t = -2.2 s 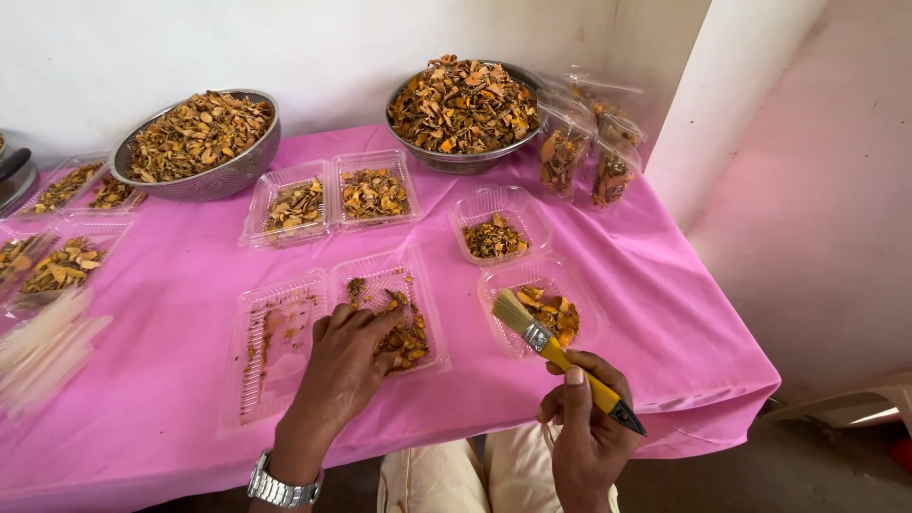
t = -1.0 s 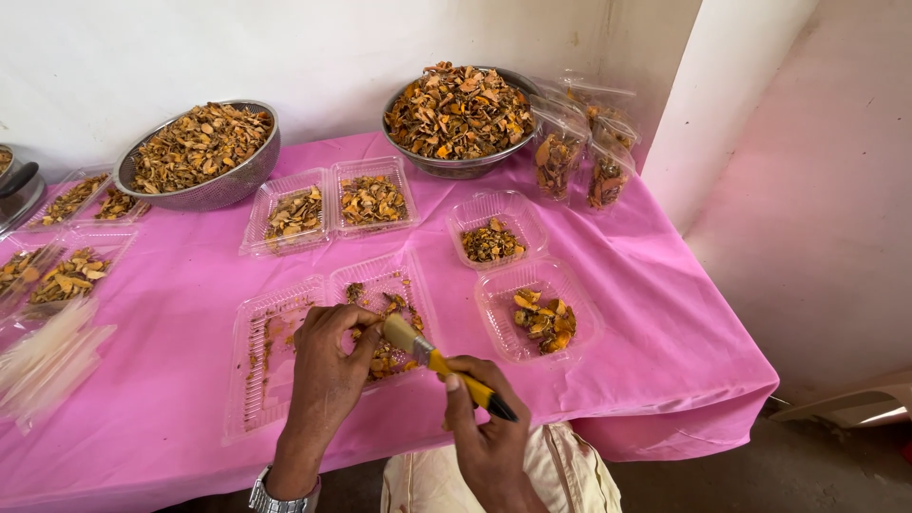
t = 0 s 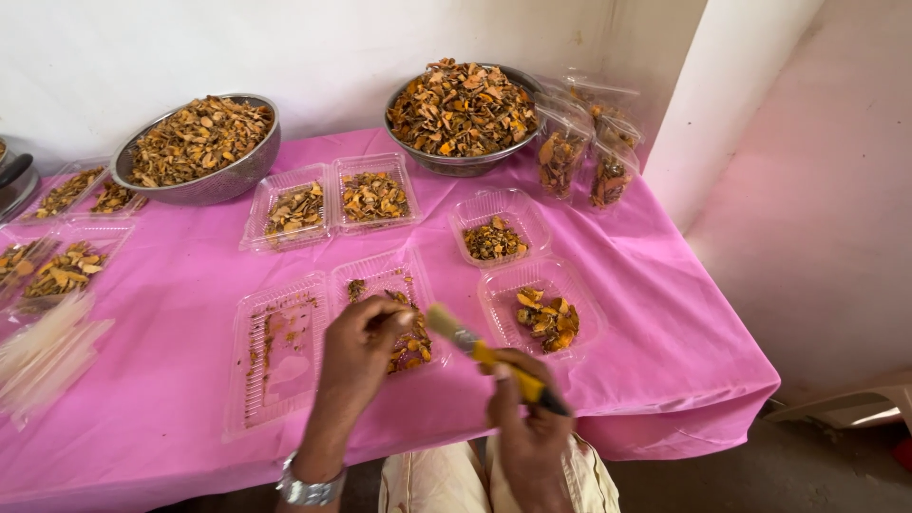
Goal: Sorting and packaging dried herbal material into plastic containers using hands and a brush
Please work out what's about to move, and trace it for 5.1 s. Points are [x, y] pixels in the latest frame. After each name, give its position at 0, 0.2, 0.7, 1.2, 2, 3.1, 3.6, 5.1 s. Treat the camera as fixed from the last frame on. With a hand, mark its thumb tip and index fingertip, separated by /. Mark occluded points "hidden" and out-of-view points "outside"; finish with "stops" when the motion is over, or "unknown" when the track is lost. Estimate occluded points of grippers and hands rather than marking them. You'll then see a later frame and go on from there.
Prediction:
yellow-handled paintbrush: [494, 359] [606, 359] [618, 368] [605, 367] [476, 358] [653, 367] [596, 363] [467, 339]
dried herb slice: [403, 318] [498, 302] hidden hidden hidden hidden hidden hidden
dried herb slice: hidden hidden hidden hidden [395, 307] [557, 307] hidden hidden
left hand: [414, 318]/[416, 316] [504, 302]/[503, 305] [410, 331]/[420, 319] [415, 358]/[421, 333] [394, 312]/[395, 316] [548, 304]/[552, 305] [398, 331]/[404, 290] [397, 303]/[391, 301]
right hand: [505, 373]/[499, 356] [619, 371]/[612, 358] [639, 381]/[626, 367] [625, 382]/[612, 366] [486, 378]/[481, 358] [674, 382]/[659, 369] [614, 372]/[601, 359] [475, 360]/[472, 340]

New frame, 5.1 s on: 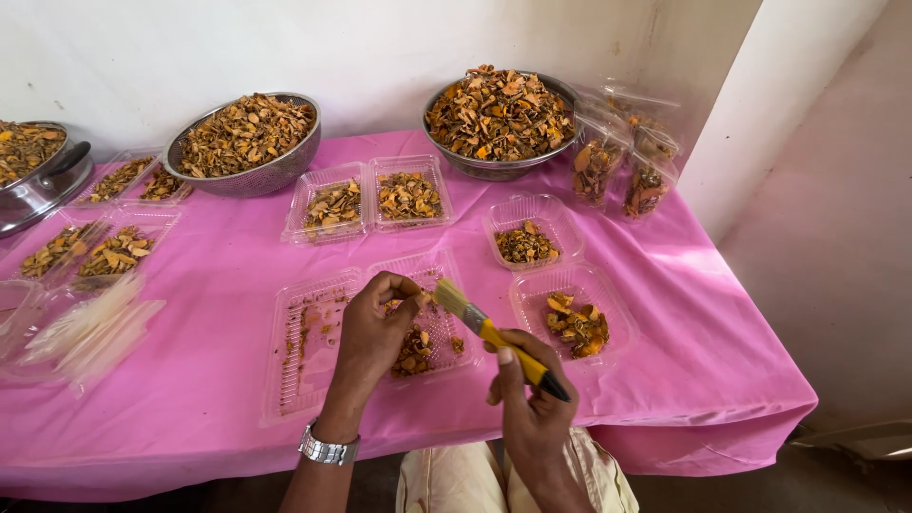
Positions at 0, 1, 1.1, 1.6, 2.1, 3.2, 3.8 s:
yellow-handled paintbrush: [497, 338] [461, 341] [467, 343] [481, 339] [668, 357] [539, 365] [472, 365]
dried herb slice: [423, 298] [410, 294] [404, 290] [401, 292] [566, 299] hidden hidden
left hand: [427, 300]/[422, 298] [408, 301]/[409, 293] [404, 302]/[407, 293] [409, 301]/[409, 288] [558, 305]/[560, 300] [418, 328]/[421, 329] [405, 312]/[405, 303]
right hand: [505, 358]/[502, 339] [469, 356]/[465, 337] [472, 354]/[468, 337] [490, 352]/[485, 336] [685, 370]/[674, 358] [547, 377]/[542, 360] [480, 373]/[476, 359]

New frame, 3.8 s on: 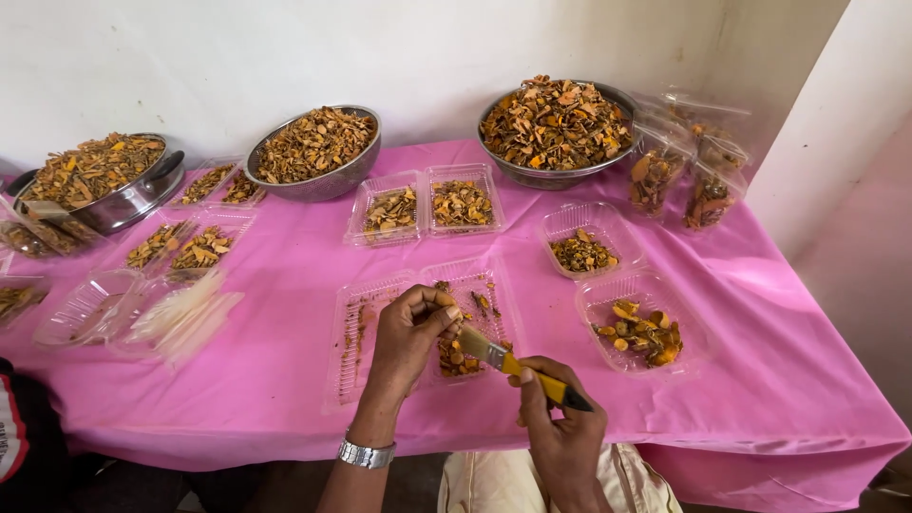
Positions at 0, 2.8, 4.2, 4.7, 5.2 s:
yellow-handled paintbrush: [520, 369] [574, 344] [554, 328] hidden hidden
dried herb slice: hidden hidden [471, 303] [471, 293] [536, 297]
left hand: [455, 314]/[455, 305] [474, 324]/[484, 322] [469, 312]/[470, 302] [470, 301]/[470, 293] [533, 307]/[534, 295]
right hand: [528, 378]/[524, 363] [590, 350]/[582, 345] [569, 334]/[562, 331] unknown

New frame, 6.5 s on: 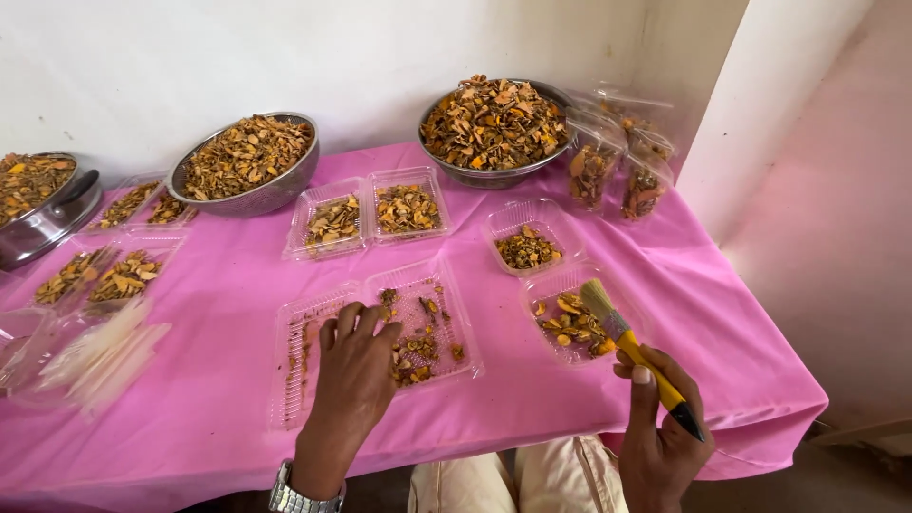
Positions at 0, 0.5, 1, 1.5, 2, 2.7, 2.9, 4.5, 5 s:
yellow-handled paintbrush: [637, 355] [526, 374] [481, 369] [489, 371] [664, 382] [615, 380] [575, 386] hidden [722, 397]
dried herb slice: hidden hidden hidden [421, 321] [563, 302] hidden hidden hidden hidden
left hand: [377, 366]/[399, 333] [403, 357]/[412, 346] [417, 332]/[422, 327] [416, 329]/[419, 318] [554, 309]/[560, 301] [399, 353]/[412, 346] [401, 357]/[416, 348] [454, 308]/[451, 310] [553, 290]/[565, 296]
right hand: [642, 373]/[648, 352] [530, 393]/[528, 366] [491, 388]/[488, 362] [493, 391]/[490, 367] [675, 398]/[668, 380] [626, 395]/[618, 375] [582, 402]/[578, 378] unknown

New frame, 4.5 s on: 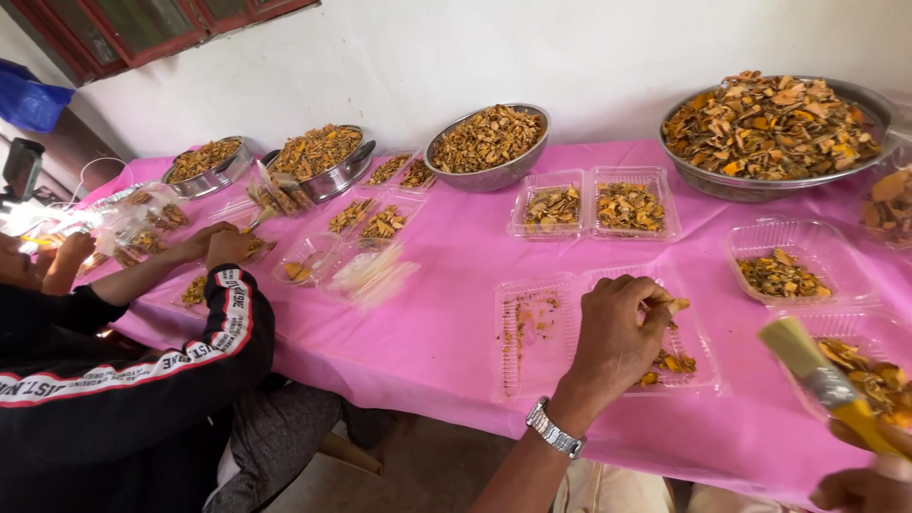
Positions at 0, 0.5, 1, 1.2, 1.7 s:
left hand: [677, 309]/[673, 311] [812, 320]/[831, 331] [770, 331]/[783, 334] [648, 332]/[654, 319] [632, 361]/[636, 360]

